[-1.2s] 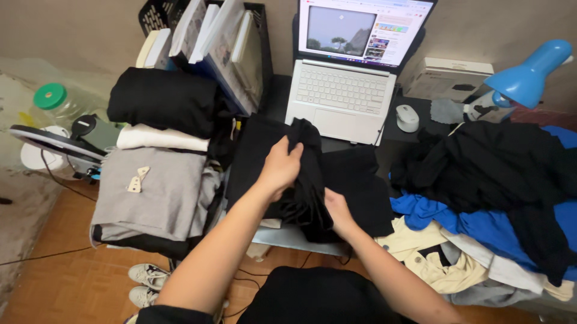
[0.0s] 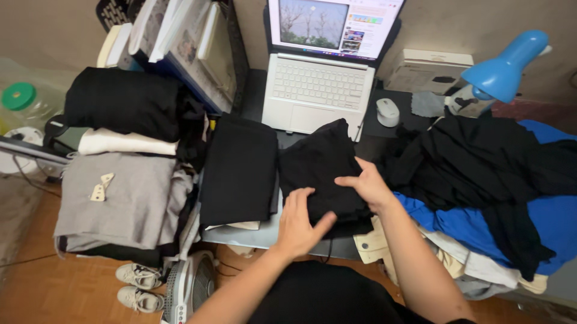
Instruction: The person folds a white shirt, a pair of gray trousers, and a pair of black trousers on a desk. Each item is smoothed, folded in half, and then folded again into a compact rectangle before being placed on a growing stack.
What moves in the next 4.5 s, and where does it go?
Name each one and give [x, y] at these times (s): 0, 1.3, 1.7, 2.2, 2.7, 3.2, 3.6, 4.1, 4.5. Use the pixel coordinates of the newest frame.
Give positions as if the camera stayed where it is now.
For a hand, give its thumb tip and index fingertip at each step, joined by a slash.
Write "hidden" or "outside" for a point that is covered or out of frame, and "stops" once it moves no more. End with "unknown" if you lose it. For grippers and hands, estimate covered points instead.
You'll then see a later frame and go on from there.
black trousers: [325, 177] [319, 192] [319, 198] [324, 200] [324, 200] [318, 190] [289, 188] [323, 211] [325, 211]
left hand: [330, 219]/[311, 191] [284, 237]/[278, 237] [296, 252]/[284, 224] [306, 258]/[303, 233] [314, 242]/[312, 231] [272, 215]/[293, 218] [249, 212]/[256, 198] [300, 241]/[292, 224] [300, 254]/[295, 252]
right hand: [339, 184]/[337, 166] [331, 170]/[333, 158] [340, 192]/[341, 181] [345, 195]/[351, 189] [337, 204]/[337, 192] [336, 191]/[328, 163] [313, 185]/[315, 164] [349, 211]/[377, 189] [294, 219]/[301, 192]

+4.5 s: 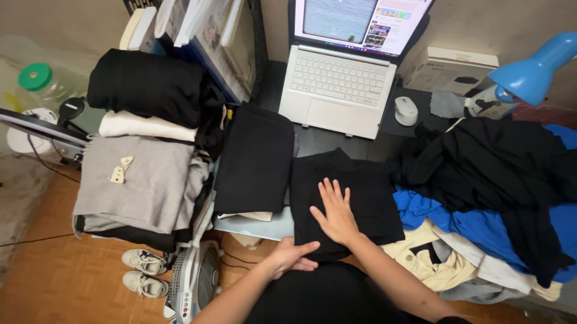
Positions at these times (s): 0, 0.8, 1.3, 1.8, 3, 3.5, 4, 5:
black trousers: [344, 202] [360, 180] [367, 197] [380, 202] [349, 184] [258, 129] [242, 147] [240, 160]
left hand: [317, 243]/[310, 241] [377, 239]/[377, 197] [352, 177]/[358, 170] [380, 157]/[372, 148] [324, 151]/[320, 150] [208, 138]/[216, 130] [216, 174]/[231, 185] [233, 170]/[209, 151]
right hand: [312, 209]/[321, 183] [386, 179]/[361, 184] [372, 223]/[396, 203] [396, 238]/[401, 228] [392, 204]/[383, 193] [332, 81]/[322, 81] [269, 115]/[279, 111] [223, 133]/[224, 110]

